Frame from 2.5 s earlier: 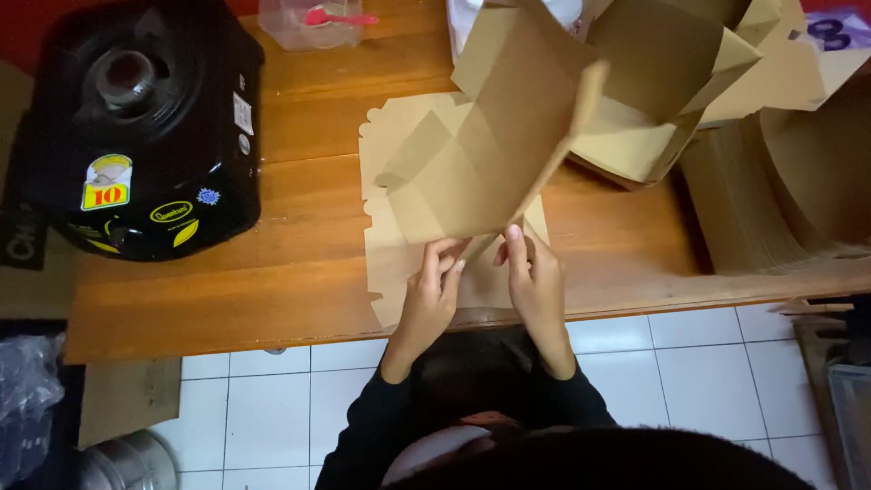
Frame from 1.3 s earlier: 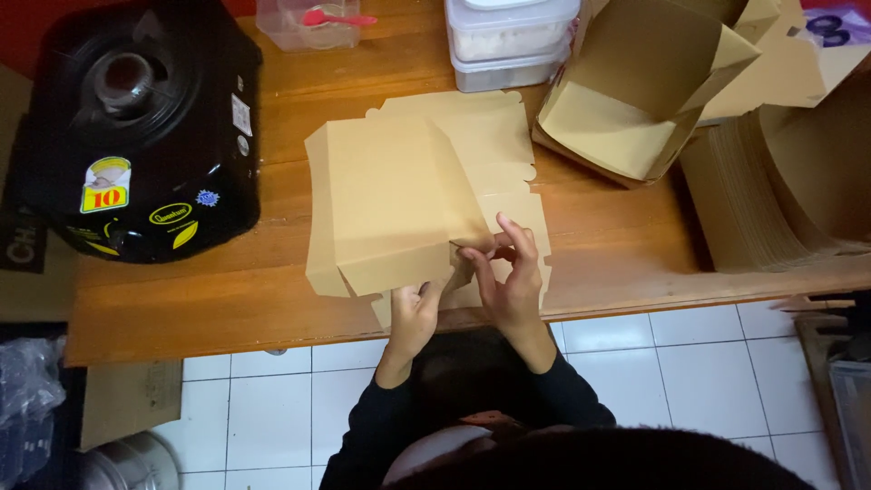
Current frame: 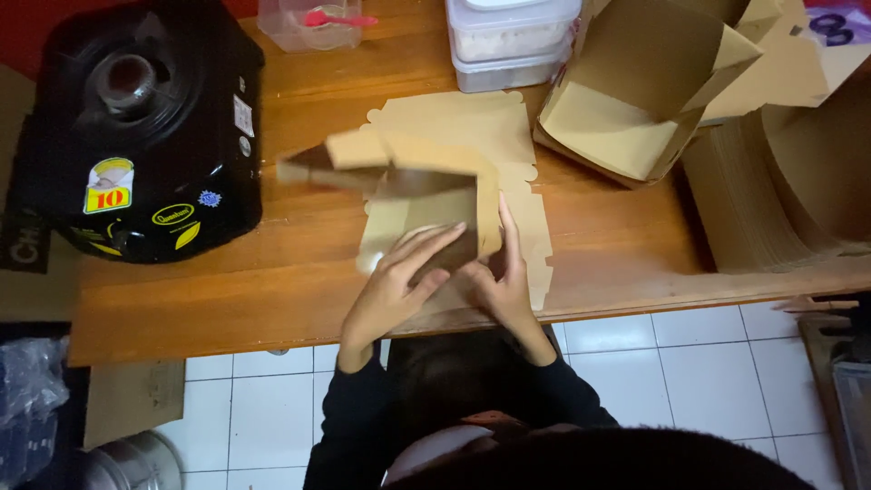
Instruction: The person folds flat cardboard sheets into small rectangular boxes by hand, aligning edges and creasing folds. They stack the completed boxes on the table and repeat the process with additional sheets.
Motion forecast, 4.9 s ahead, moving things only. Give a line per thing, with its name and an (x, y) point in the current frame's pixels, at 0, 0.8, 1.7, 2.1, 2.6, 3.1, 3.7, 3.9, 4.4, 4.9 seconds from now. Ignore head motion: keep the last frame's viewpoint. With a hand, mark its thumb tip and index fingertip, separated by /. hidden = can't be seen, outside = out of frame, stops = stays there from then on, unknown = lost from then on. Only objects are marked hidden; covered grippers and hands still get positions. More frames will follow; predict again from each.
brown cardboard folding box: (415, 201) (390, 211) (401, 215) (402, 214) (403, 216) (406, 213) (411, 214) stops
left hand: (450, 270)/(464, 228) (442, 270)/(439, 248) (455, 247)/(457, 243) (461, 246)/(466, 244) (448, 251)/(448, 239) (453, 249)/(450, 237) (453, 257)/(447, 241) (448, 254)/(443, 240) (456, 255)/(450, 252) (457, 256)/(448, 254)
right hand: (458, 263)/(508, 197) (457, 283)/(464, 240) (467, 254)/(488, 216) (479, 250)/(493, 215) (474, 254)/(506, 220) (467, 242)/(501, 219) (465, 243)/(501, 217) (472, 247)/(490, 241) (484, 238)/(490, 244) (478, 233)/(486, 242)

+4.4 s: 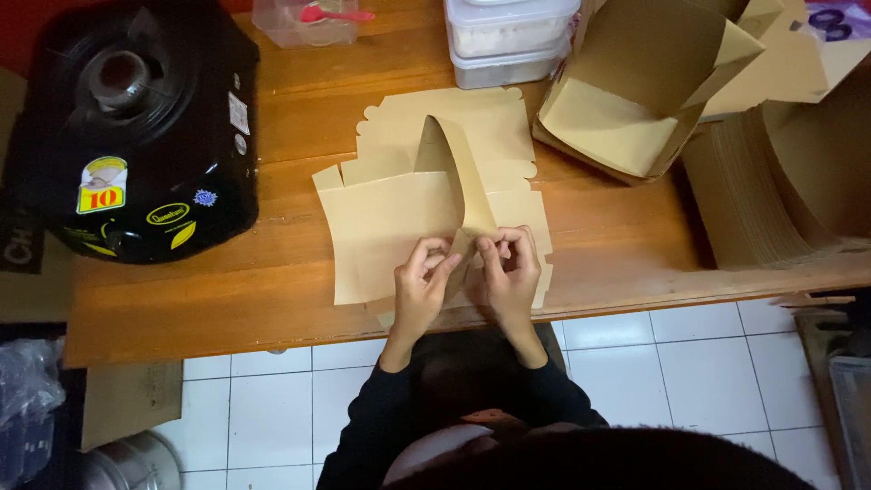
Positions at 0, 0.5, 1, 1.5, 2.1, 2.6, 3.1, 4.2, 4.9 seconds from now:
brown cardboard folding box: (414, 211) (414, 209) (412, 201) (417, 194) (433, 191) (429, 185) (432, 182) (436, 181) (448, 192)
left hand: (457, 253)/(452, 251) (458, 254)/(449, 252) (457, 246)/(446, 246) (430, 250)/(423, 248) (426, 259)/(420, 252) (421, 248)/(415, 246) (423, 248)/(418, 249) (430, 244)/(424, 250) (419, 306)/(420, 275)
right hand: (485, 236)/(492, 242) (480, 231)/(488, 240) (468, 233)/(482, 240) (459, 269)/(469, 268) (475, 251)/(487, 259) (460, 248)/(479, 254) (451, 253)/(465, 249) (454, 244)/(507, 222) (520, 245)/(532, 263)

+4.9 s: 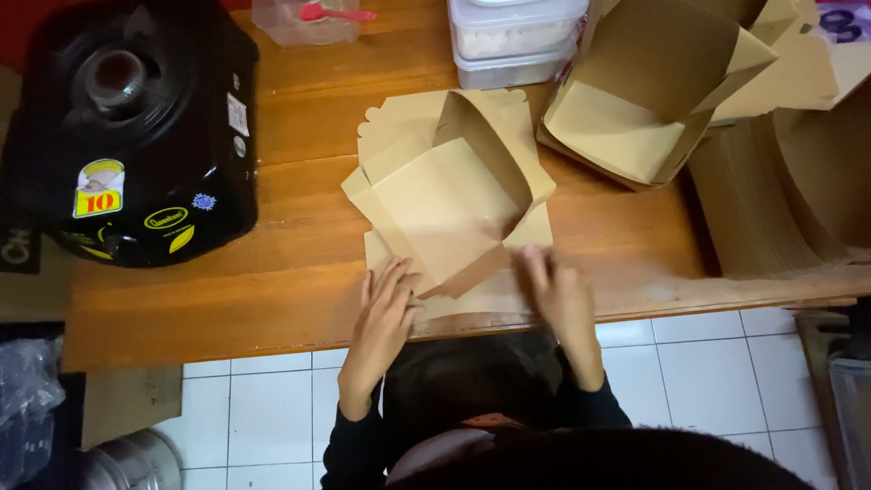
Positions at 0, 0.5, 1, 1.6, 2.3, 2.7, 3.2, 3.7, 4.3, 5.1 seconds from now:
brown cardboard folding box: (449, 195) (446, 175) (397, 213) (430, 158) (434, 156) (439, 157) (446, 155) (444, 153) (448, 160) (450, 165)
left hand: (419, 311)/(421, 279) (437, 272)/(432, 276) (452, 253)/(448, 253) (455, 241)/(452, 245) (455, 246)/(459, 247) (446, 248)/(452, 244) (446, 252)/(459, 245) (445, 256)/(452, 241) (436, 259)/(434, 259) (443, 263)/(437, 259)
right hand: (522, 250)/(534, 266) (460, 264)/(478, 266) (475, 249)/(480, 245) (461, 248)/(467, 253) (459, 241)/(467, 252) (454, 257)/(455, 251) (455, 252)/(456, 243) (452, 257)/(452, 245) (449, 250)/(454, 257) (450, 260)/(449, 244)

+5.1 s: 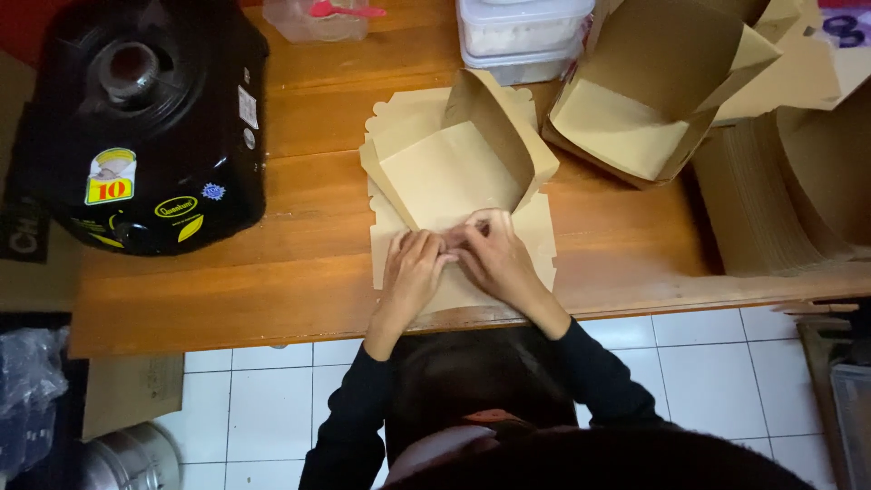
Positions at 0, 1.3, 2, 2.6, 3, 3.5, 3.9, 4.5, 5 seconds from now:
brown cardboard folding box: (457, 161) (394, 211) (378, 234) (372, 239) stops
left hand: (448, 257)/(443, 253) (437, 283)/(442, 272) (475, 217)/(469, 221) (453, 219)/(450, 222) (443, 223)/(440, 222) (447, 224)/(447, 221) (450, 227)/(451, 224) (454, 230)/(455, 228) (454, 234)/(459, 225)
right hand: (455, 254)/(455, 239) (511, 233)/(517, 199) (465, 264)/(473, 234) (462, 224)/(465, 219) (464, 221)/(465, 220) (456, 217)/(456, 223) (457, 224)/(464, 230) (455, 222)/(459, 227) (464, 236)/(466, 232)

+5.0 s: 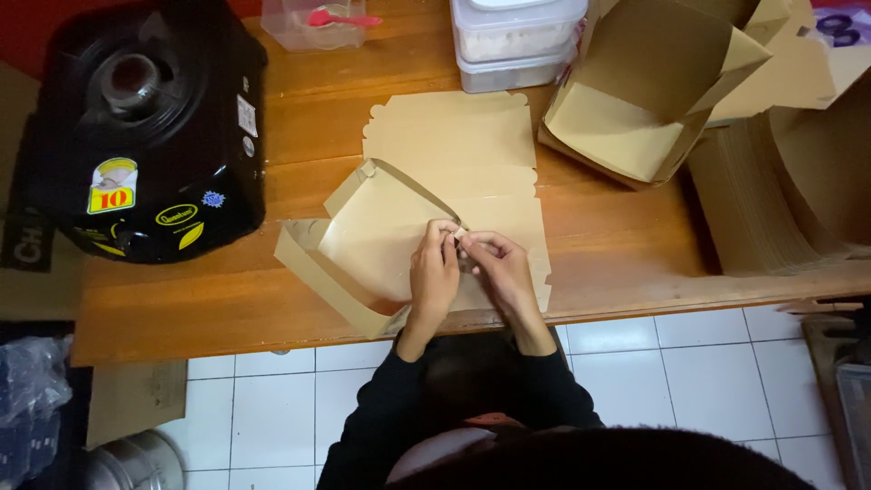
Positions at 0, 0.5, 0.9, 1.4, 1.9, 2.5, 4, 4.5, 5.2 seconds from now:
brown cardboard folding box: (370, 245) (374, 243) (370, 245) (367, 247) (367, 246) (389, 233) (476, 287) (470, 283) (458, 294)
left hand: (450, 238)/(455, 229) (451, 237)/(458, 230) (458, 264)/(454, 257) (450, 265)/(446, 271) (457, 263)/(454, 265) (476, 248)/(477, 254) (385, 213)/(419, 195) (397, 210)/(404, 199) (396, 210)/(400, 214)
right hand: (461, 240)/(463, 236) (464, 238)/(464, 229) (468, 251)/(471, 252) (465, 252)/(471, 260) (477, 254)/(473, 228) (482, 234)/(481, 217) (504, 198)/(518, 202) (520, 209)/(565, 183) (526, 215)/(531, 201)

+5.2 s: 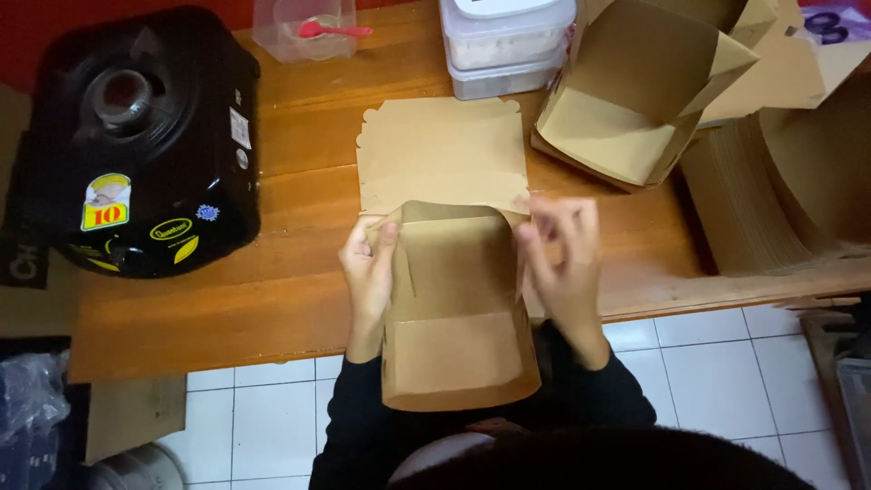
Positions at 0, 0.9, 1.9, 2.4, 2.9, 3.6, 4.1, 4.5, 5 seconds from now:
brown cardboard folding box: (456, 302) (462, 305) (457, 308) (459, 309) (454, 299) (452, 277) (510, 245) (587, 157) outside
left hand: (392, 219)/(396, 222) (401, 229)/(403, 230) (403, 227)/(410, 237) (403, 214)/(415, 220) (370, 224)/(387, 227) (361, 234)/(369, 222) (449, 185)/(442, 173) (514, 123)/(507, 126) outside
right hand: (522, 222)/(527, 208) (528, 228)/(523, 175) (504, 206)/(498, 205) (499, 215)/(490, 210) (524, 205)/(506, 219) (526, 230)/(518, 216) (608, 201)/(584, 197) (675, 184)/(677, 177) (765, 80)/(788, 70)

